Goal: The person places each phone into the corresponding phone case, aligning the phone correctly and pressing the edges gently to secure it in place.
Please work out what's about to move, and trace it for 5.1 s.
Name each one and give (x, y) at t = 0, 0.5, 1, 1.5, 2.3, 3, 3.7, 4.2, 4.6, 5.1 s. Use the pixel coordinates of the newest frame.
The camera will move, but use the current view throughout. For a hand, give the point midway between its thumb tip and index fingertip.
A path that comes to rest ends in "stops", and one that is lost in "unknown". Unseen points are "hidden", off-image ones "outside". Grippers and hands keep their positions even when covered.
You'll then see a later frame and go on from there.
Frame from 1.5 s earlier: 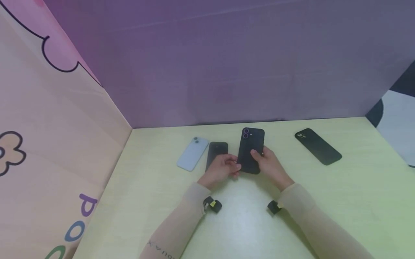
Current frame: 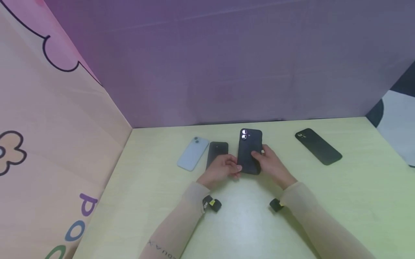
phone in black case: (250, 151) (249, 152) (249, 153) (247, 156) (242, 158) (242, 160) stops
left hand: (242, 167) (242, 167) (242, 163) (243, 156) (243, 163) (242, 166) (241, 167) (242, 166) (241, 165) (229, 155)
right hand: (255, 149) (254, 150) (254, 150) (253, 150) (247, 157) (247, 160) (247, 161) (248, 161) (247, 160) (256, 156)

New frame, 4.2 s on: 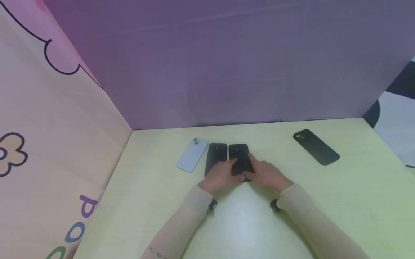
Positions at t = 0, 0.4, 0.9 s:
left hand: (241, 166) (240, 165) (228, 156)
right hand: (246, 162) (246, 161) (255, 157)

